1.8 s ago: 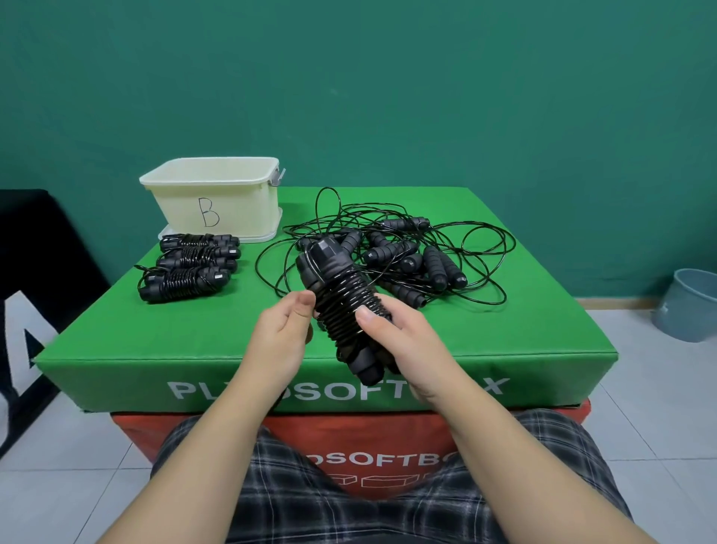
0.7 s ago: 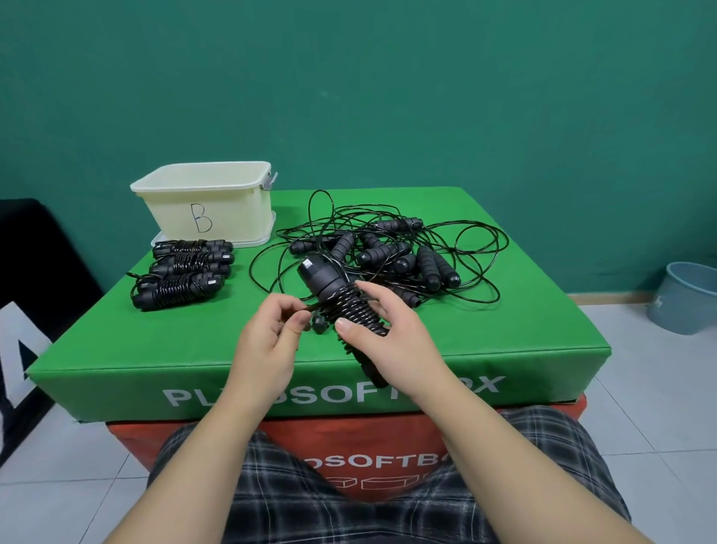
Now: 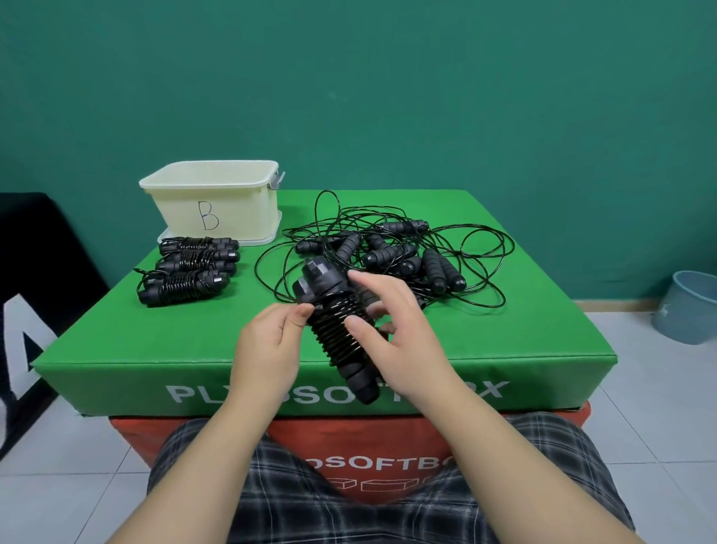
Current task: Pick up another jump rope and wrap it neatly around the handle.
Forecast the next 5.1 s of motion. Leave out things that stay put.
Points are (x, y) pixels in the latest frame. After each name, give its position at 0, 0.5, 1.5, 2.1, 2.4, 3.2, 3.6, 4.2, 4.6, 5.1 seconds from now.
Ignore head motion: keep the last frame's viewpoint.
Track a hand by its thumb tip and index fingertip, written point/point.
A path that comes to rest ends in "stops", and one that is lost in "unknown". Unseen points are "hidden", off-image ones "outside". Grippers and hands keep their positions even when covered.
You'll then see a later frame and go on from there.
black jump rope: (339, 325) (354, 317) (375, 333) (369, 335) (366, 342) (349, 368) (349, 371) (355, 374) (359, 375) (342, 369)
left hand: (308, 300)/(309, 327) (358, 341)/(327, 338) (338, 307)/(331, 321) (343, 307)/(319, 315) (344, 308)/(320, 292) (343, 323)/(338, 316) (345, 319)/(338, 317) (363, 331)/(344, 311) (370, 330)/(348, 310) (345, 319)/(332, 310)
right hand: (347, 316)/(340, 272) (344, 354)/(365, 269) (359, 324)/(373, 292) (352, 322)/(360, 293) (361, 322)/(344, 311) (352, 326)/(352, 297) (355, 325)/(354, 308) (371, 311)/(374, 295) (395, 307)/(387, 303) (361, 320)/(377, 259)

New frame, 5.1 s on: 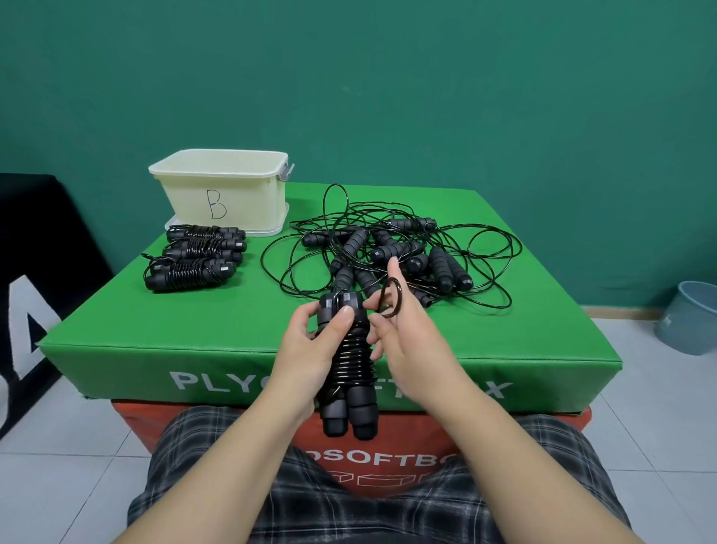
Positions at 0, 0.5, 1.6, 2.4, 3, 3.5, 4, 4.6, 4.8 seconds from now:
black jump rope: (350, 362) (361, 370) (351, 374) (351, 372) (337, 369) (341, 343) (341, 344) (331, 342) (330, 340)
left hand: (355, 312)/(341, 303) (382, 317)/(356, 304) (366, 319)/(350, 311) (324, 297)/(339, 318) (330, 311)/(326, 317) (343, 294)/(336, 291) (346, 303)/(347, 302) (346, 313)/(337, 313) (349, 309)/(339, 308)
right hand: (370, 314)/(390, 254) (371, 300)/(395, 252) (358, 317)/(361, 282) (362, 321)/(364, 298) (352, 331)/(353, 315) (358, 309)/(362, 303) (356, 316)/(355, 327) (353, 314)/(350, 318) (354, 314)/(351, 315)

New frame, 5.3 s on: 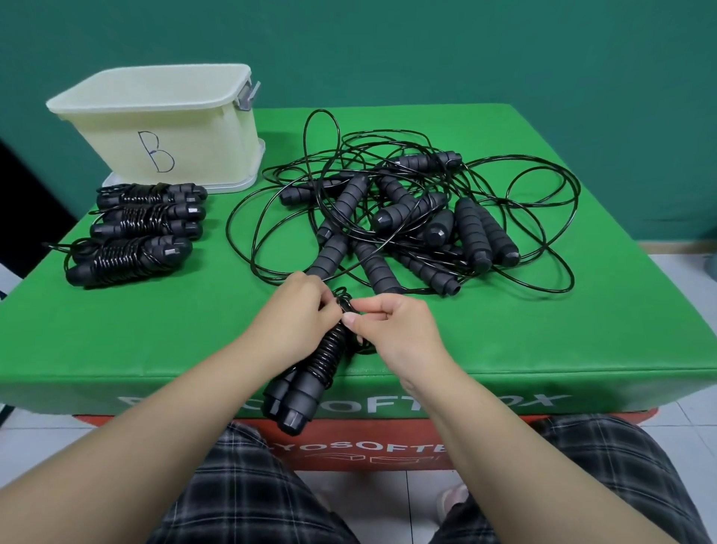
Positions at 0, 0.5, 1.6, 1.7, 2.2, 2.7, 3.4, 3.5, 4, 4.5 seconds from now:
black jump rope: (319, 361) (329, 364) (324, 364) (324, 366) (322, 368) (322, 365) (324, 366) (327, 355) (324, 346) (319, 344)
left hand: (335, 301)/(326, 318) (324, 302)/(320, 302) (317, 304)/(331, 306) (323, 308)/(332, 303) (324, 315)/(334, 293) (330, 315)/(331, 312) (314, 314)/(313, 326) (314, 313)/(312, 322) (300, 310)/(302, 313) (303, 305)/(288, 333)
right hand: (342, 317)/(347, 306) (344, 312)/(343, 306) (340, 307)/(336, 293) (341, 308)/(339, 292) (332, 311)/(327, 302) (343, 318)/(339, 297) (307, 352)/(331, 330) (297, 366)/(329, 330) (311, 348)/(342, 286) (289, 360)/(306, 287)

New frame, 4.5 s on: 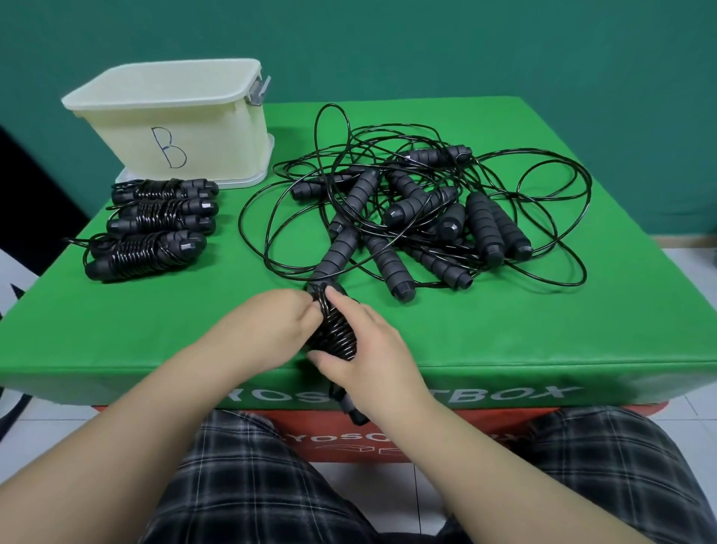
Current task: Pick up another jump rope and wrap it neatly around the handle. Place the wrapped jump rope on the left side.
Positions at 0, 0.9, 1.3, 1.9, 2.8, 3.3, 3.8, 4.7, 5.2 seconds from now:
black jump rope: (335, 337) (316, 326) (334, 322) (341, 301) (304, 269) (175, 287) (115, 285) (133, 275) (133, 275)
left hand: (319, 298)/(304, 325) (327, 313)/(295, 354) (298, 294)/(313, 322) (339, 283)/(304, 333) (274, 278)/(279, 281) (161, 287)/(190, 291) (120, 288)/(129, 304) (299, 266)/(277, 260) (286, 245)/(257, 226)
right hand: (306, 352)/(322, 280) (307, 336)/(350, 295) (325, 345)/(335, 237) (333, 315)/(361, 247) (300, 294)/(324, 257) (275, 266)/(275, 253) (298, 261)/(289, 259) (406, 211)/(403, 209) (388, 199)/(404, 184)

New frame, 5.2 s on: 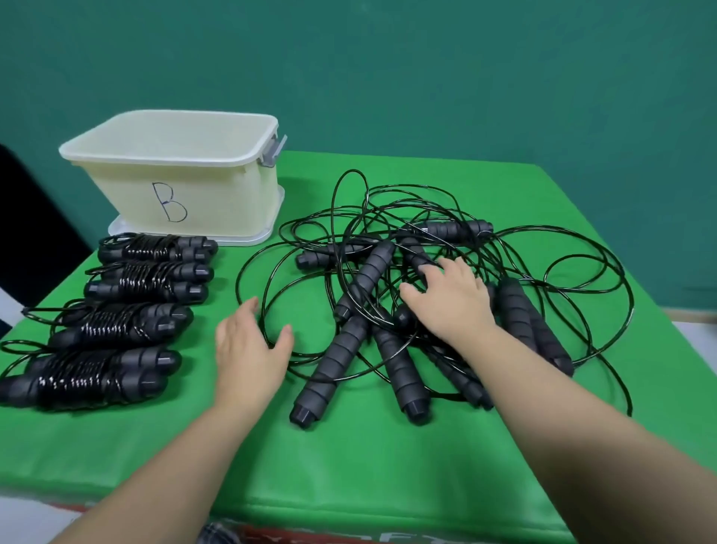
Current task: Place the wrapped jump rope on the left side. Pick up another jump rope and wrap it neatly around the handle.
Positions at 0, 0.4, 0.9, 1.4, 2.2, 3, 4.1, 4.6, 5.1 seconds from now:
black jump rope: (530, 325) (530, 325) (532, 325) (544, 332) (592, 382) outside hidden hidden hidden
left hand: (285, 325)/(255, 300) (355, 270)/(338, 274) (319, 286)/(316, 269) (308, 257)/(319, 260) (189, 165)/(211, 191) unknown
right hand: (403, 282)/(421, 263) (407, 281)/(414, 270) (412, 283)/(416, 278) (417, 290)/(410, 272) (432, 299)/(446, 329) (314, 306)/(315, 331) unknown

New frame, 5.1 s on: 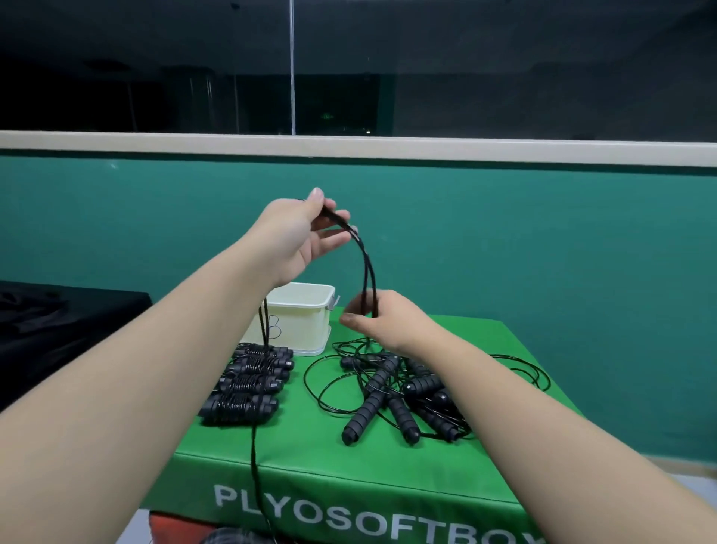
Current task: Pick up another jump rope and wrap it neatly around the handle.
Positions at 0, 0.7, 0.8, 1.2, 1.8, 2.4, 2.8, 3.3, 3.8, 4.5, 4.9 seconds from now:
black jump rope: (446, 402) (487, 433) (487, 434) (489, 432) (493, 438) (474, 447) (432, 446) (408, 434) (414, 403) (420, 415) (392, 442)
left hand: (316, 190)/(331, 207) (342, 166)/(363, 160) (348, 142)/(373, 134) (352, 220)/(351, 227) (407, 311)/(402, 318) (433, 390)/(437, 399) (409, 354)/(411, 367) (414, 304)/(412, 320) (397, 276)/(393, 291) (396, 358)/(400, 363) (396, 396)/(388, 390)
right hand: (337, 317)/(346, 313) (430, 335)/(446, 358) (432, 333)/(442, 357) (443, 323)/(439, 341) (430, 310)/(441, 330) (406, 312)/(421, 333) (410, 380)/(411, 390) (395, 396)/(408, 384) (380, 416)/(431, 365) (406, 424)/(404, 417) (371, 431)/(393, 422)

